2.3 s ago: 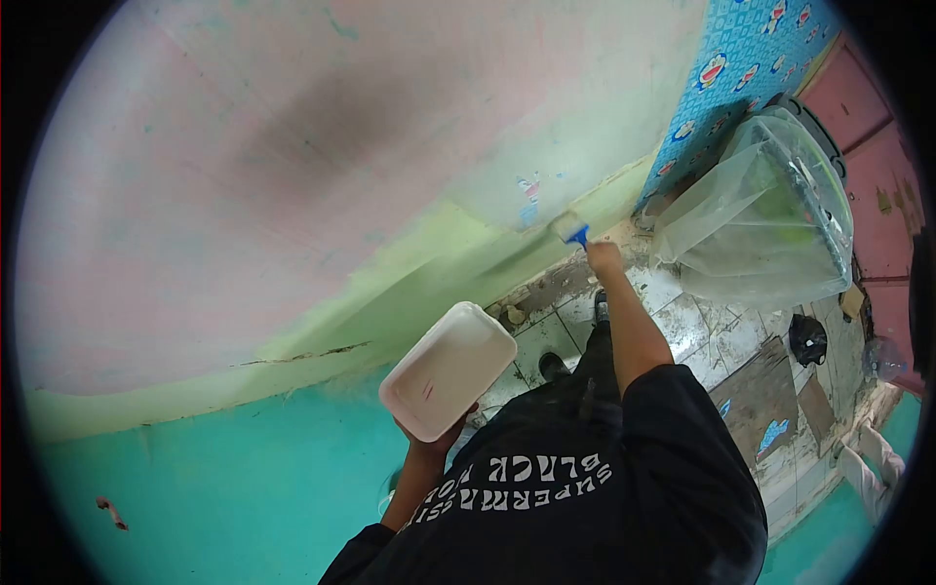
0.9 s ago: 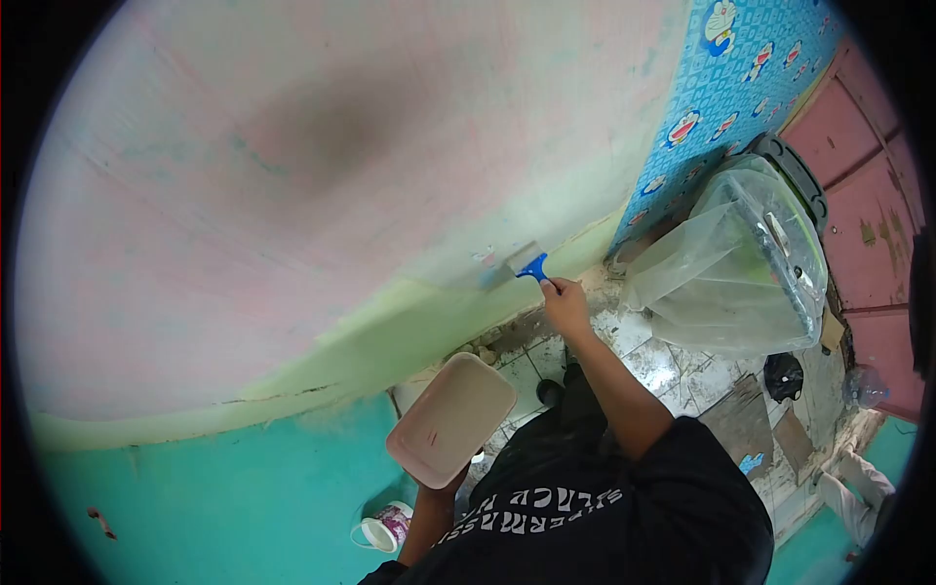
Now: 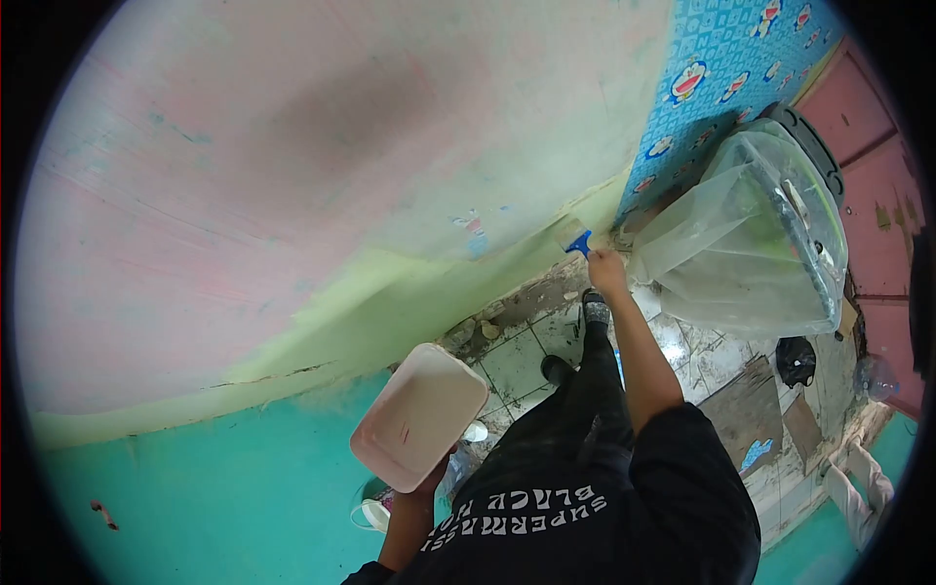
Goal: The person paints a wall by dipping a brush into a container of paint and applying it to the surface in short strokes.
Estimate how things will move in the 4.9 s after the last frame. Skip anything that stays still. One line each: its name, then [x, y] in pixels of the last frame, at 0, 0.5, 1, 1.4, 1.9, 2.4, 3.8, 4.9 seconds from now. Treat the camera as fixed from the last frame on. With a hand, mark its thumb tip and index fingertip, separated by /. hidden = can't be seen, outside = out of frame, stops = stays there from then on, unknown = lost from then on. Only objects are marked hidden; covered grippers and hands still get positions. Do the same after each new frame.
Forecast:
blue-handled paintbrush: [578, 241] [594, 228] [588, 217] [582, 197] [604, 182] [618, 178] [653, 165] [653, 176]
pink rectangular paint container: [420, 417] [425, 407] [429, 399] [442, 396] [434, 394] [441, 397] [555, 363] [569, 380]
left hand: [454, 440]/[435, 411] [460, 436]/[437, 400] [461, 424]/[442, 391] [473, 415]/[454, 384] [474, 418]/[455, 386] [479, 417]/[457, 385] [590, 385]/[567, 357] [619, 407]/[584, 375]
right hand: [589, 248]/[589, 257] [608, 240]/[605, 245] [611, 242]/[603, 246] [617, 222]/[607, 223] [635, 205]/[627, 211] [646, 204]/[636, 208] [676, 179]/[673, 182] [670, 186]/[668, 189]

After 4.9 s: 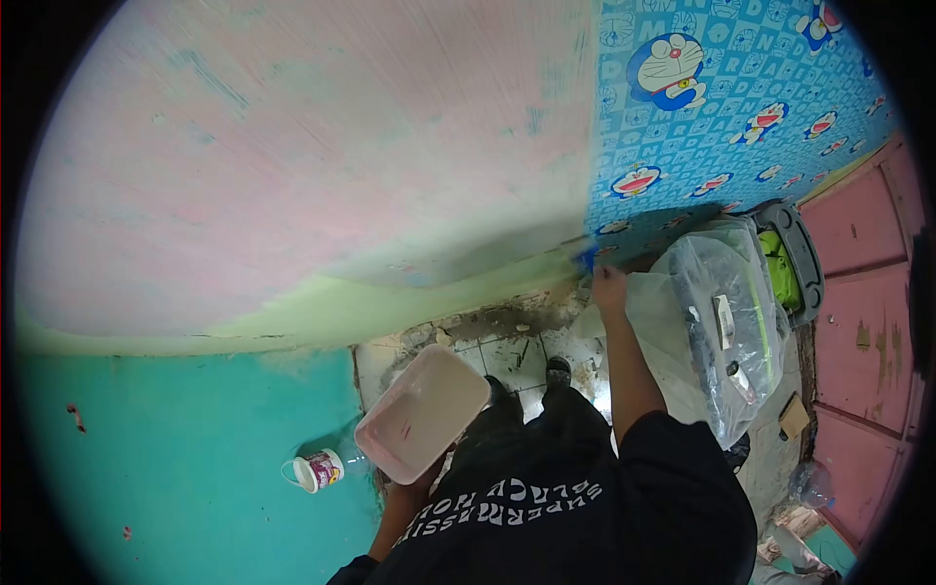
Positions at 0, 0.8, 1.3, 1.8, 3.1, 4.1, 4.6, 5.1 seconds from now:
blue-handled paintbrush: [588, 257] [595, 264] [582, 270] [575, 252] [510, 251] [485, 301] [357, 295] [413, 272]
pink rectangular paint container: [423, 414] [413, 418] [414, 416] [410, 406] [384, 403] [312, 407] [292, 417] [290, 422]
left hand: [454, 446]/[437, 414] [447, 447]/[429, 421] [437, 449]/[421, 418] [413, 439]/[411, 405] [371, 443]/[370, 400] [285, 428]/[305, 398] [273, 435]/[290, 404] [281, 441]/[289, 411]
right hand: [599, 271]/[600, 272] [605, 275]/[604, 280] [593, 275]/[593, 279] [595, 286]/[590, 285] [527, 299]/[527, 293] [497, 307]/[501, 311] [380, 338]/[383, 342] [430, 282]/[430, 294]

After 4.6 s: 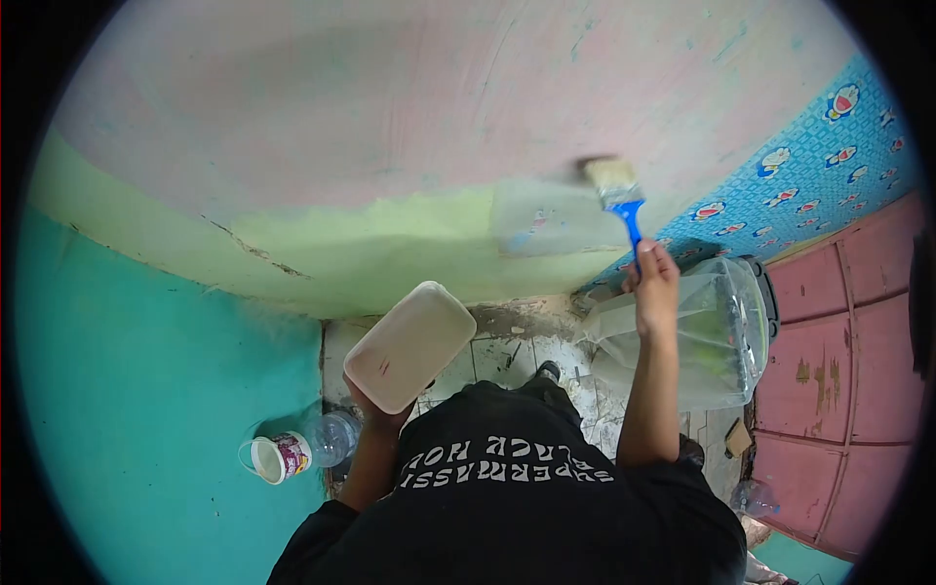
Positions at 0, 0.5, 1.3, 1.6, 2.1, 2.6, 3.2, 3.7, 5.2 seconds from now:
blue-handled paintbrush: [624, 205] [608, 214] [563, 254] [581, 189] [543, 285] [559, 183] [510, 269] [510, 272] [509, 264]
pink rectangular paint container: [411, 347] [400, 355] [376, 370] [380, 369] [386, 377] [377, 382] [376, 397] [383, 405] [387, 415]
left hand: [379, 370]/[394, 333] [387, 382]/[387, 344] [383, 401]/[358, 365] [374, 398]/[361, 364] [352, 403]/[372, 370] [389, 411]/[363, 375] [330, 424]/[357, 394] [340, 435]/[365, 404] [407, 440]/[381, 412]
right hand: [640, 244]/[630, 251] [624, 226]/[618, 236] [568, 262]/[563, 269] [609, 219]/[597, 217] [553, 291]/[548, 294] [584, 232]/[574, 219] [513, 282]/[508, 283] stops

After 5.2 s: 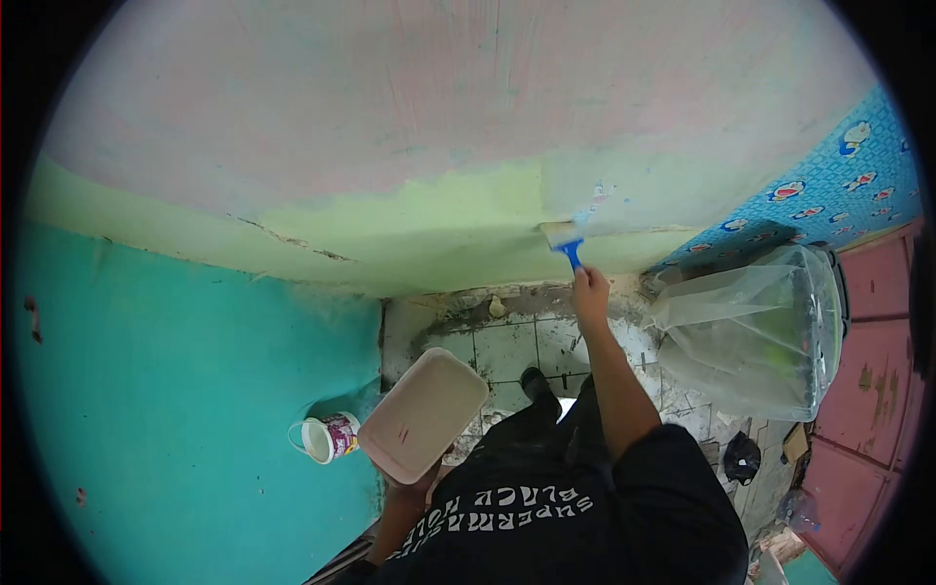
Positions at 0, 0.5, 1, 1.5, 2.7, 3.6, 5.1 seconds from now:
blue-handled paintbrush: [567, 246] [570, 253] [588, 220] [576, 185] [560, 236] [593, 247] [631, 236]
pink rectangular paint container: [423, 415] [427, 414] [426, 407] [427, 405] [423, 420] [439, 418] [508, 384]
left hand: [441, 443]/[417, 412] [460, 445]/[436, 409] [404, 434]/[416, 401] [450, 435]/[415, 399] [402, 444]/[406, 407] [433, 450]/[422, 406] [437, 427]/[478, 380]
right hand: [577, 269]/[574, 271] [582, 274]/[576, 280] [599, 262]/[591, 259] [595, 234]/[582, 232] [564, 245]/[559, 253] [598, 261]/[597, 263] [642, 258]/[638, 265]

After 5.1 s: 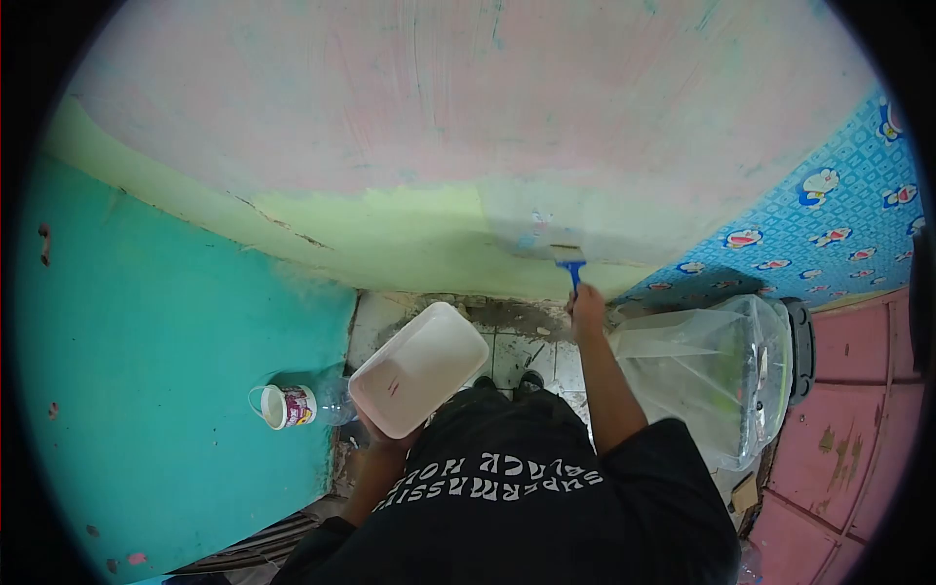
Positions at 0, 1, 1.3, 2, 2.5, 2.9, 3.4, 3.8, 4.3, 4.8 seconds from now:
blue-handled paintbrush: [570, 263] [568, 287] [569, 267] [572, 292] [581, 267] [592, 195] [563, 280] [545, 218] [568, 259] [577, 249]
pink rectangular paint container: [418, 370] [422, 364] [424, 359] [426, 358] [430, 356] [430, 350] [427, 363] stops
left hand: [353, 392]/[395, 362] [424, 403]/[408, 362] [407, 385]/[408, 352] [367, 388]/[407, 348] [379, 384]/[412, 351] [436, 385]/[405, 345] [379, 384]/[406, 356] [366, 389]/[399, 353] [373, 388]/[406, 354] [397, 399]/[407, 355]
right hand: [578, 285]/[573, 291] [572, 298]/[567, 301] [575, 287]/[570, 289] [577, 297]/[573, 301] [587, 300]/[584, 299] [616, 240]/[605, 240] [567, 292]/[568, 297] [566, 244]/[558, 248] [574, 294]/[570, 292] [587, 267]/[582, 272]

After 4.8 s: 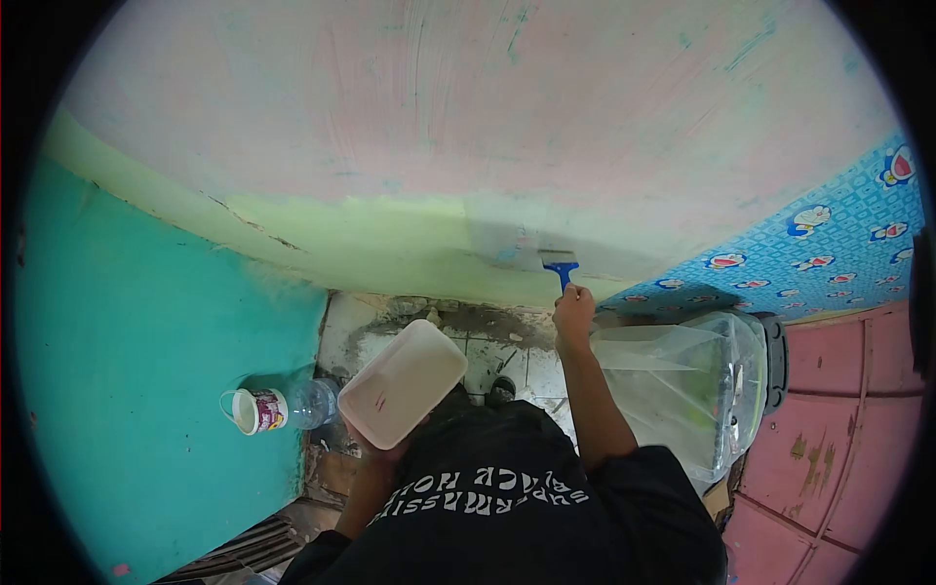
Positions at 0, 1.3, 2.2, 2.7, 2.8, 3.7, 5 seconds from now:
blue-handled paintbrush: [560, 266] [607, 228] [604, 261] [620, 283] [585, 305] [513, 261] [474, 273]
pink rectangular paint container: [402, 383] [413, 381] [418, 387] [426, 383] [418, 387] [304, 374] [289, 367]
left hand: [380, 422]/[387, 375] [349, 398]/[395, 368] [403, 418]/[402, 376] [442, 424]/[424, 380] [426, 423]/[417, 385] [266, 401]/[291, 368] [297, 398]/[288, 367]
right hand: [570, 284]/[564, 289] [627, 279]/[618, 280] [612, 281]/[605, 285] [631, 323]/[623, 325] [594, 329]/[589, 331] [513, 309]/[503, 309] [474, 290]/[468, 298]

